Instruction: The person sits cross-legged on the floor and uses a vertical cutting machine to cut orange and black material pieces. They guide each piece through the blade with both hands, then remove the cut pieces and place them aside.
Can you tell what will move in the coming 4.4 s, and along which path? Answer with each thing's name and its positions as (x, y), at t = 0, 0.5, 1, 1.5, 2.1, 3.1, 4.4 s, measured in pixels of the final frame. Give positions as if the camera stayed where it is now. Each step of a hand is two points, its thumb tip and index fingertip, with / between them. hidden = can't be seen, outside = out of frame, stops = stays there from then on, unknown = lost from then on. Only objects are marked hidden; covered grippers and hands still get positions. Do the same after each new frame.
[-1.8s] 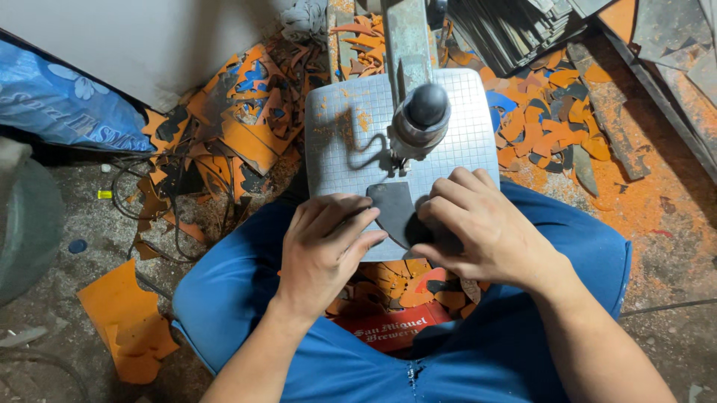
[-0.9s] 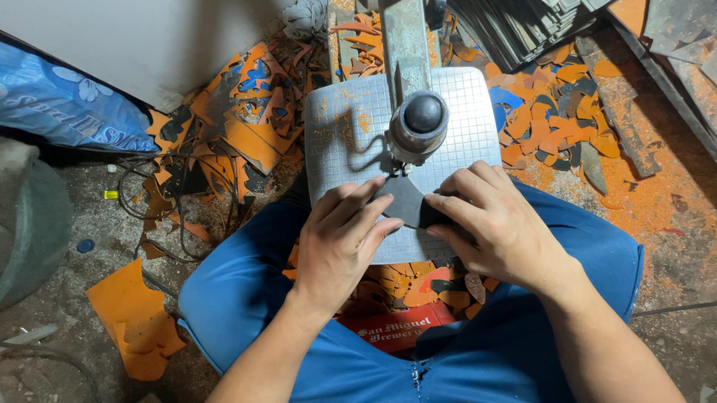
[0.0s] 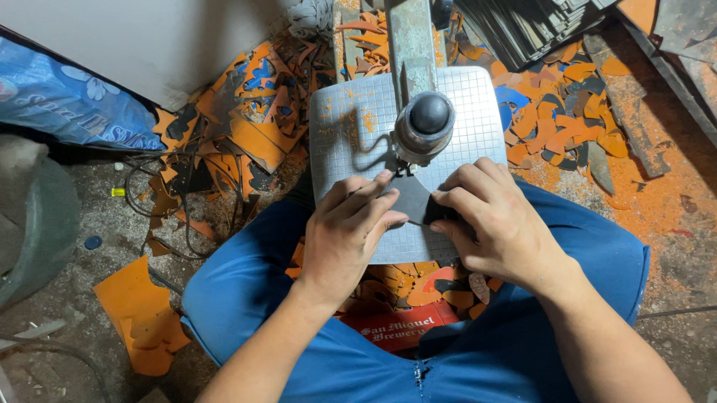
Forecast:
curved black material piece: (417, 203) (416, 201) (415, 199) (413, 198) (410, 194) (408, 189) (405, 185)
left hand: (402, 220)/(393, 193) (401, 215)/(391, 190) (399, 212)/(392, 186) (392, 208)/(389, 189) (396, 205)/(391, 182) (392, 195)/(388, 166) (402, 195)/(383, 162)
right hand: (438, 230)/(438, 202) (437, 227)/(440, 199) (431, 226)/(435, 198) (428, 225)/(432, 196) (424, 222)/(430, 197) (418, 215)/(429, 191) (410, 215)/(428, 191)

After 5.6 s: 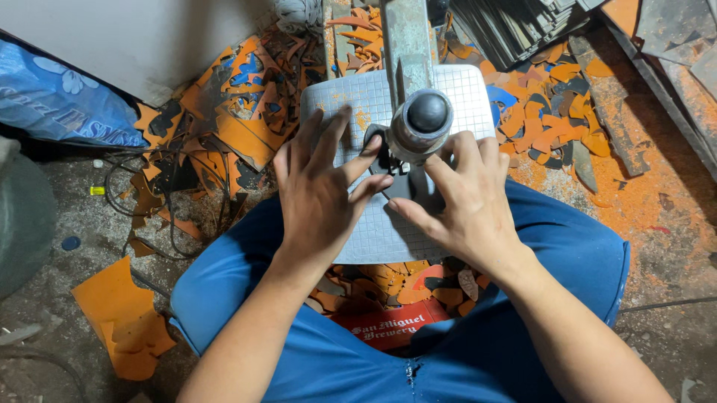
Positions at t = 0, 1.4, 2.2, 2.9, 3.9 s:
curved black material piece: (394, 181) (391, 167) (388, 159) (384, 156) (383, 151)
left hand: (389, 183)/(378, 147) (404, 197)/(380, 156) (398, 190)/(384, 147) (392, 189)/(390, 144) (388, 182)/(384, 139)
right hand: (396, 204)/(420, 161) (440, 197)/(428, 165) (438, 193)/(431, 165) (441, 191)/(428, 157) (441, 190)/(436, 165)

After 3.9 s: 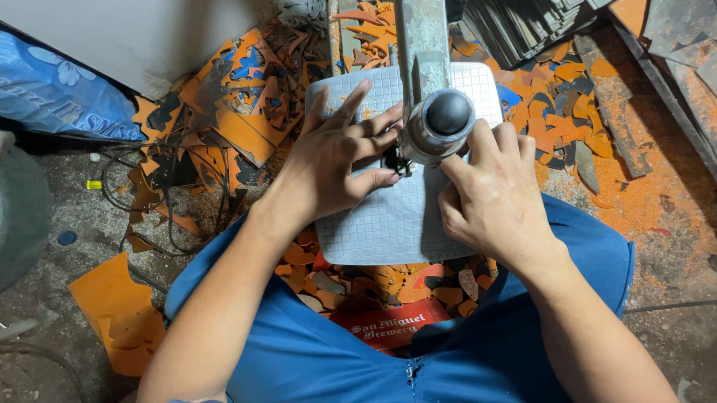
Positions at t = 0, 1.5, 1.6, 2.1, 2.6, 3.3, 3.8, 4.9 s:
curved orange material piece: hidden hidden hidden hidden hidden (445, 208) (429, 211) (426, 203)
left hand: (397, 184)/(393, 139) (377, 382)/(392, 357) (407, 370)/(410, 356) (406, 246)/(403, 234) (419, 249)/(422, 237) (406, 244)/(413, 218) (398, 215)/(392, 186) (416, 223)/(393, 181)
right hand: (450, 192)/(447, 167) (557, 153)/(552, 136) (528, 185)/(517, 183) (498, 240)/(498, 234) (493, 242)/(493, 234) (458, 208)/(465, 179) (443, 236)/(450, 200) (433, 229)/(441, 194)

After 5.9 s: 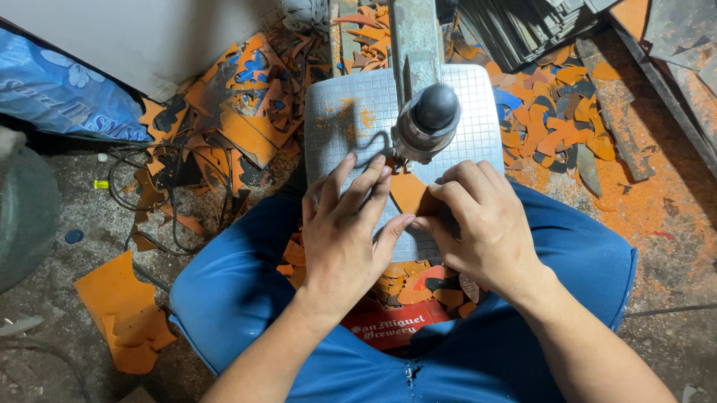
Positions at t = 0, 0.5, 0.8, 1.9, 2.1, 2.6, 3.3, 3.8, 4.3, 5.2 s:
curved orange material piece: (414, 197) (412, 195) (411, 194) (408, 192) (408, 192) (406, 190) (399, 187) (398, 185) (396, 182) (394, 180)
left hand: (408, 219)/(386, 177) (408, 214)/(386, 173) (408, 212)/(386, 171) (403, 208)/(383, 165) (401, 204)/(382, 163) (399, 204)/(382, 161) (397, 201)/(384, 162) (394, 199)/(384, 160) (392, 193)/(384, 154) (387, 193)/(388, 148)
right hand: (419, 222)/(432, 191) (414, 222)/(430, 191) (413, 222)/(430, 193) (408, 219)/(425, 192) (406, 217)/(423, 192) (403, 218)/(422, 192) (401, 214)/(409, 186) (397, 211)/(407, 183) (413, 213)/(409, 182) (401, 213)/(432, 162)

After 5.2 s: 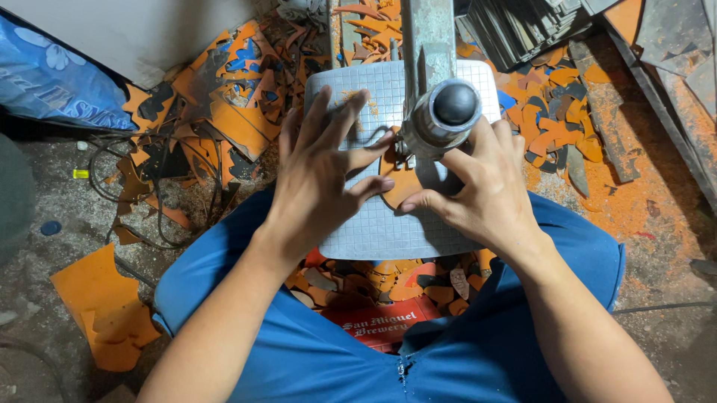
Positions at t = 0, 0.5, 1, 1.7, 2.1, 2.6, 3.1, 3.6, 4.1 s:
curved orange material piece: (395, 176) (392, 173) (389, 170) (387, 164) (387, 158) (390, 156) (389, 154) (388, 151) (389, 145)
left hand: (389, 189)/(391, 143) (387, 184)/(388, 146) (385, 182)/(386, 139) (383, 173)/(374, 145) (382, 165)/(367, 150) (390, 185)/(387, 142) (393, 181)/(390, 138) (391, 175)/(389, 135) (391, 173)/(386, 135)
right hand: (402, 210)/(435, 159) (399, 209)/(440, 167) (397, 208)/(443, 171) (392, 202)/(428, 162) (388, 194)/(433, 163) (392, 192)/(425, 149) (406, 196)/(441, 164) (446, 187)/(445, 173) (453, 185)/(445, 167)

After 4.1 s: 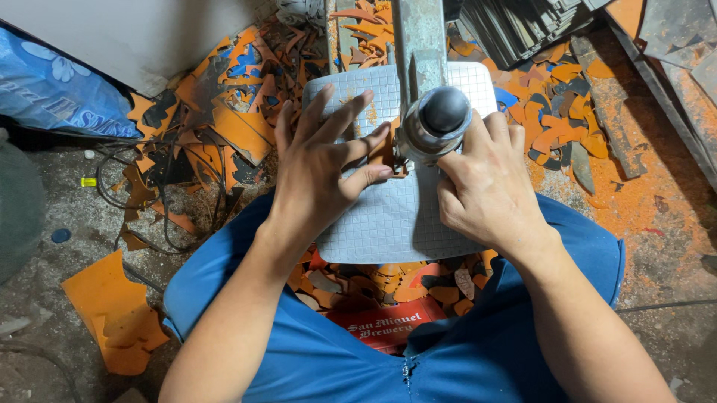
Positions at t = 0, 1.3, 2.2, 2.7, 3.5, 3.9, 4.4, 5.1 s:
curved orange material piece: (387, 148) (386, 131) hidden hidden hidden hidden hidden hidden
left hand: (389, 175)/(384, 138) (384, 143)/(382, 129) (395, 345)/(395, 323) (396, 265)/(399, 253) (399, 272)/(405, 255) (395, 267)/(403, 248) (432, 306)/(442, 293) (393, 227)/(379, 174)
right hand: (451, 186)/(443, 169) (450, 172)/(438, 153) (592, 131)/(577, 122) (589, 138)/(573, 126) (547, 133)/(537, 123) (528, 144)/(522, 135) (520, 144)/(513, 137) (424, 242)/(430, 199)

